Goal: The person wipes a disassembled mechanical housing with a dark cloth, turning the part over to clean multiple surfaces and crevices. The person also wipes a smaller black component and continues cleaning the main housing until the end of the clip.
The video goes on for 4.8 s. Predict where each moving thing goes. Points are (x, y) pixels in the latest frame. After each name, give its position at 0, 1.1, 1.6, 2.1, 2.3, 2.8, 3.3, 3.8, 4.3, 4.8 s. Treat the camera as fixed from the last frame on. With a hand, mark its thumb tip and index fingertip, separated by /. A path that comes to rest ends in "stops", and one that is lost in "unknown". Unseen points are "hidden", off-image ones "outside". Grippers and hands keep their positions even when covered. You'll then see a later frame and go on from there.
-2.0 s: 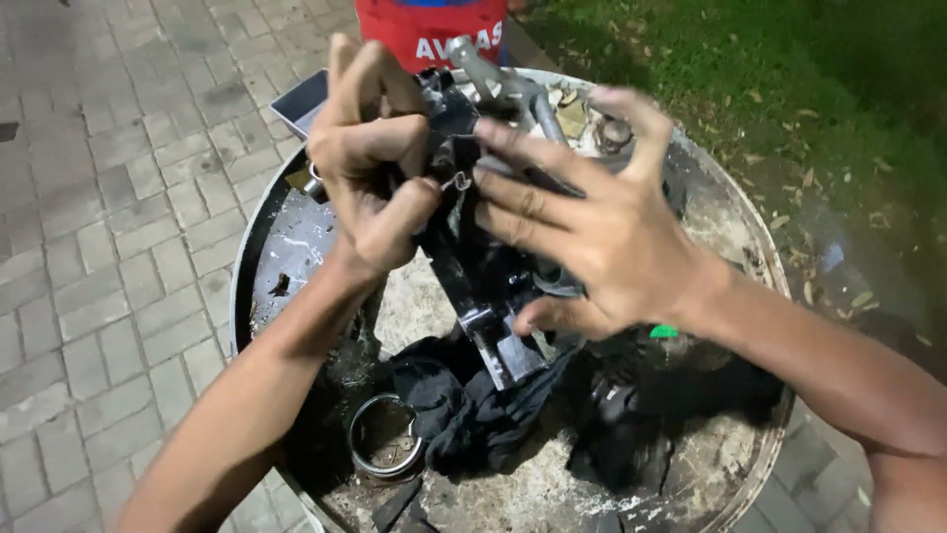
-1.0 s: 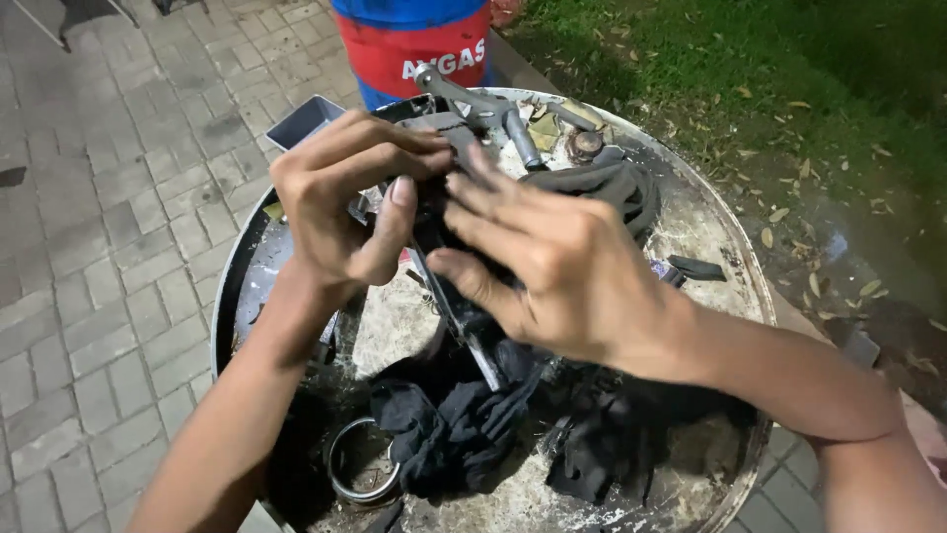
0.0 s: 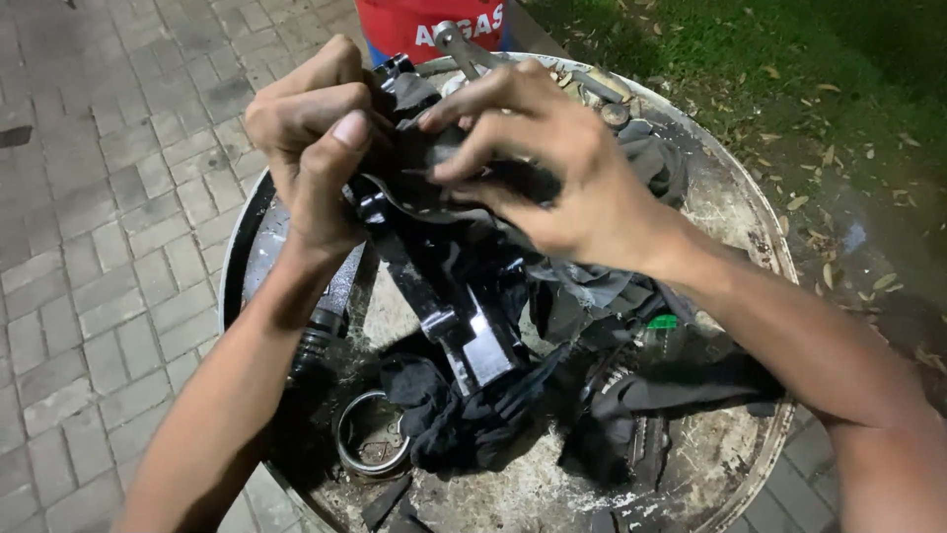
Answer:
black metal engine housing: (441, 264) (430, 261) (452, 244) (444, 254) (448, 226) (436, 228) (435, 209) (414, 282) (406, 278) (396, 273)
gray wiping cloth: (481, 185) (487, 211) (498, 174) (492, 181) (521, 153) (542, 224) (548, 239) (510, 301) (508, 257) (560, 230)
left hand: (357, 120)/(361, 165) (356, 126)/(359, 168) (405, 142)/(401, 36) (413, 145)/(438, 21) (419, 149)/(456, 17) (389, 143)/outside (371, 136)/outside (375, 167)/(477, 126) (357, 121)/(451, 138) (338, 113)/(429, 119)
right hand: (452, 195)/(446, 169) (459, 191)/(486, 199) (485, 155)/(490, 189) (492, 187)/(483, 189) (537, 99)/(527, 108) (507, 169)/(519, 205) (510, 164)/(498, 171) (597, 289)/(495, 225) (497, 308)/(496, 300) (495, 271)/(463, 220)

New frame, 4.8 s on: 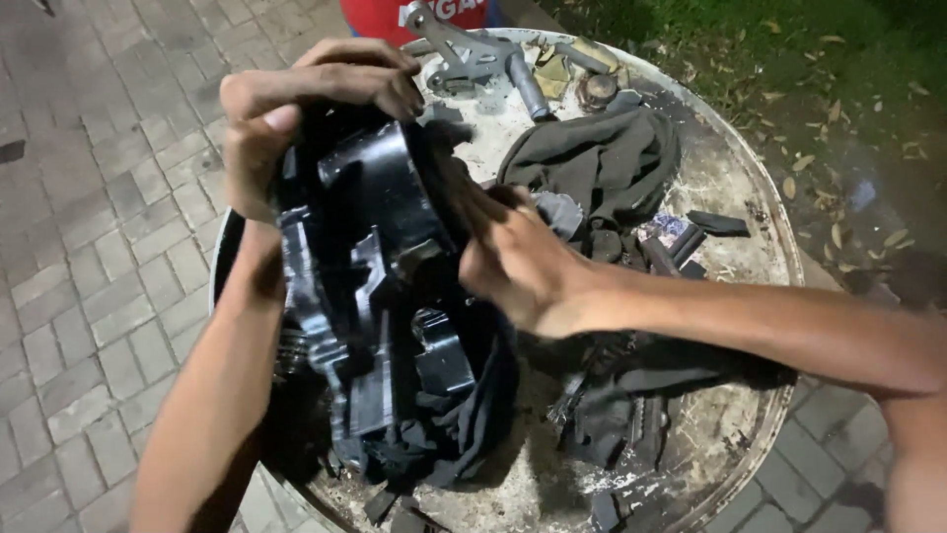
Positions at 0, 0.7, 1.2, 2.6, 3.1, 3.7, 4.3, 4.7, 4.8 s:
black metal engine housing: (370, 274) (389, 278) (385, 278) (389, 272) (377, 286) (375, 278) (384, 280) stops
gray wiping cloth: (540, 215) (482, 194) (477, 198) (507, 249) (505, 277) (509, 264) (519, 272) (504, 266) (502, 270)
left hand: (285, 114)/(392, 109) (316, 122)/(413, 129) (315, 120)/(414, 123) (321, 118)/(424, 134) (312, 121)/(418, 140) (307, 119)/(417, 138) (324, 124)/(417, 130) (314, 107)/(423, 129) (313, 106)/(424, 132)
right hand: (470, 265)/(443, 210) (491, 243)/(458, 123) (501, 231)/(475, 132) (509, 324)/(474, 179) (523, 334)/(473, 203) (559, 258)/(480, 175) (556, 260)/(495, 163) (630, 196)/(492, 128) (635, 198)/(500, 124)

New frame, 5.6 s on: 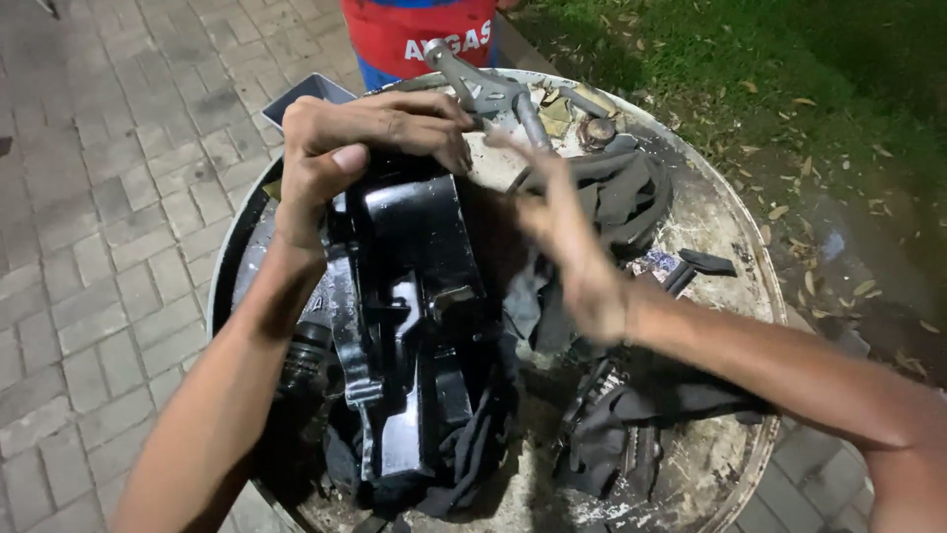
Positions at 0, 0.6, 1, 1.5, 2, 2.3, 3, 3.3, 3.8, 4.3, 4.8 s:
black metal engine housing: (405, 303) (409, 297) (410, 297) (409, 291) (395, 290) (389, 291) (394, 303) (392, 299) (393, 308) (398, 306) (386, 301)
gray wiping cloth: (521, 289) (554, 248) (548, 240) (514, 279) (474, 212) (481, 250) (506, 279) (510, 260) (522, 266) (518, 332) (510, 290)
left hand: (368, 150)/(455, 162) (368, 148)/(450, 163) (373, 149)/(451, 164) (368, 150)/(459, 152) (355, 145)/(438, 151) (366, 150)/(443, 163) (368, 162)/(446, 165) (359, 163)/(438, 161) (364, 159)/(441, 163) (366, 162)/(443, 162) (335, 156)/(430, 157)
right hand: (584, 300)/(526, 153) (543, 312)/(491, 185) (528, 287)/(483, 251) (464, 169)/(457, 159) (495, 267)/(467, 250) (498, 357)/(480, 298) (525, 297)/(537, 290) (523, 167)/(460, 143) (524, 331)/(494, 286) (568, 412)/(499, 304) (520, 373)/(490, 250)

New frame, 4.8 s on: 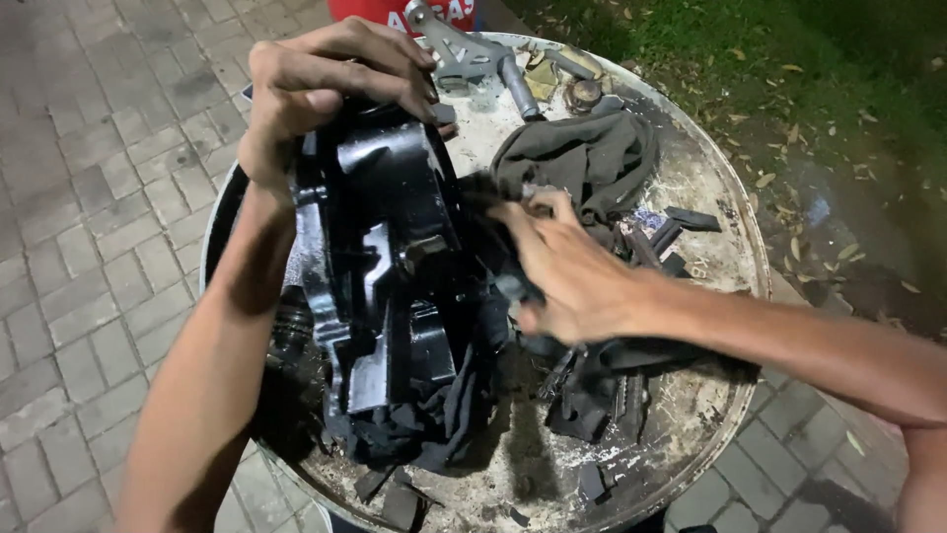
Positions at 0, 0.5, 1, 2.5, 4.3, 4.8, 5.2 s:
black metal engine housing: (377, 252) (371, 227) (385, 249) (401, 248) (391, 257) (400, 293) (411, 217)
gray wiping cloth: (500, 244) (497, 240) (494, 143) (498, 158) (424, 192) (389, 203) (336, 383)
left hand: (320, 98)/(416, 107) (331, 97)/(411, 89) (341, 133)/(424, 99) (359, 123)/(440, 89) (334, 103)/(484, 22) (349, 104)/(486, 27) (375, 121)/(487, 35)
right hand: (512, 323)/(478, 207) (609, 287)/(530, 120) (568, 219)/(487, 43) (543, 208)/(483, 95) (511, 177)/(428, 181) (475, 278)/(432, 245) (517, 250)/(384, 285)

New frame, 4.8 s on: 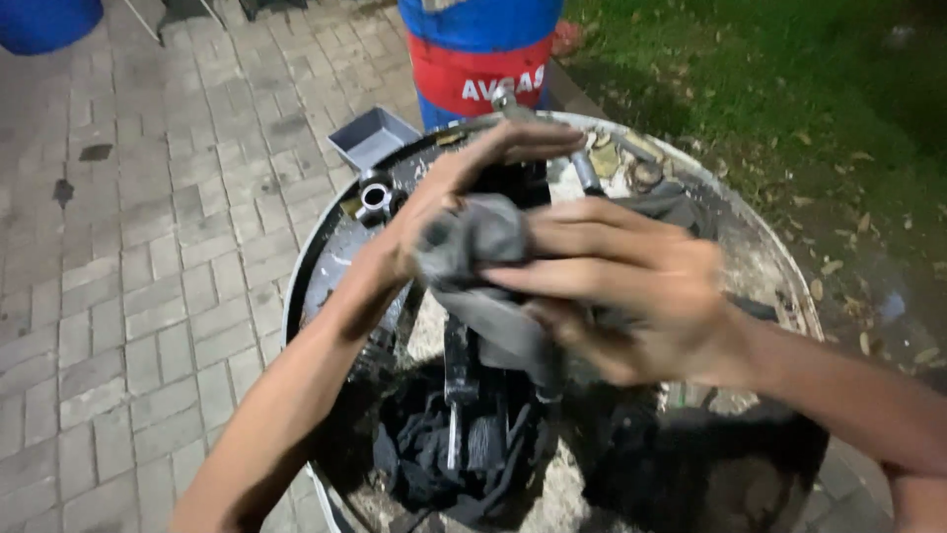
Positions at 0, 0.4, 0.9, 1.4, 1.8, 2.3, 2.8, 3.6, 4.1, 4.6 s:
black metal engine housing: (476, 348) (491, 283) (498, 289) (500, 288) (508, 261) (503, 281) (508, 273) (509, 307) (491, 320) (486, 300)
gray wiping cloth: (481, 274) (407, 418) (461, 332) (479, 434) (495, 355) (492, 372) (513, 334) (542, 323) (503, 282) (514, 176)
left hand: (468, 201)/(571, 137) (478, 208)/(572, 143) (473, 211)/(572, 149) (480, 213)/(574, 155) (488, 211)/(580, 157) (485, 216)/(578, 153) (496, 207)/(583, 156) (502, 218)/(590, 169) (481, 209)/(556, 111) (470, 206)/(507, 82)
right hand: (547, 346)/(510, 312) (578, 322)/(456, 336) (530, 436)/(477, 369) (561, 497)/(517, 440) (558, 477)/(541, 414) (548, 518)/(521, 413) (535, 477)/(514, 366) (552, 341)/(559, 314) (559, 292)/(510, 255) (547, 225)/(507, 170)

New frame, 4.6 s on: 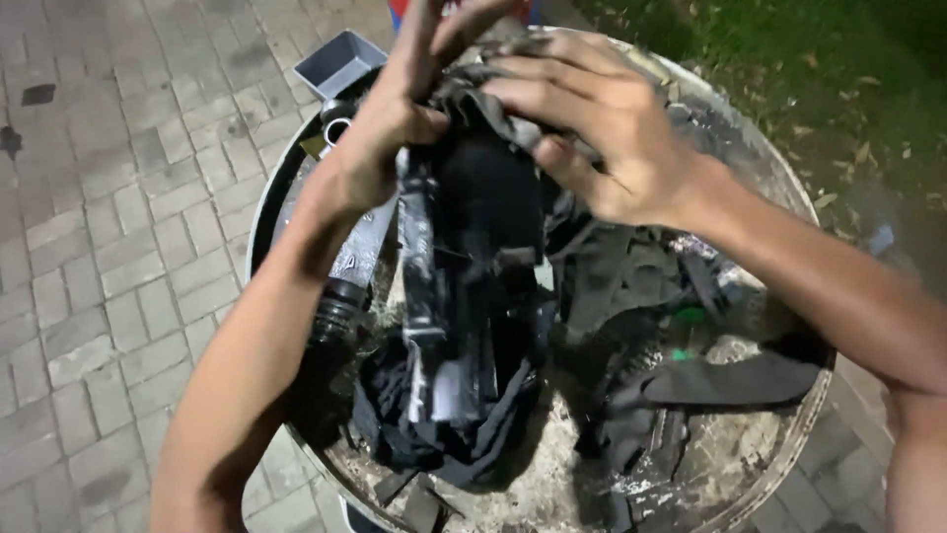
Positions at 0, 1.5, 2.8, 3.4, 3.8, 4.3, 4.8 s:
black metal engine housing: (466, 259) (550, 161) (515, 120) (604, 192) (614, 195) (552, 186) (457, 143)
gray wiping cloth: (496, 107) outside (438, 201) (842, 90) outside outside (618, 8)
left hand: (443, 147)/outside (546, 269)/(544, 193) (487, 305)/(459, 273) (574, 322)/(548, 289) (566, 327)/(551, 286) (523, 314)/(526, 247) (407, 207)/(398, 221)
right hand: (536, 168)/(488, 100) outside (483, 447)/(447, 273) outside (830, 111)/(639, 5) (779, 116)/(632, 36) (601, 131)/(575, 58)

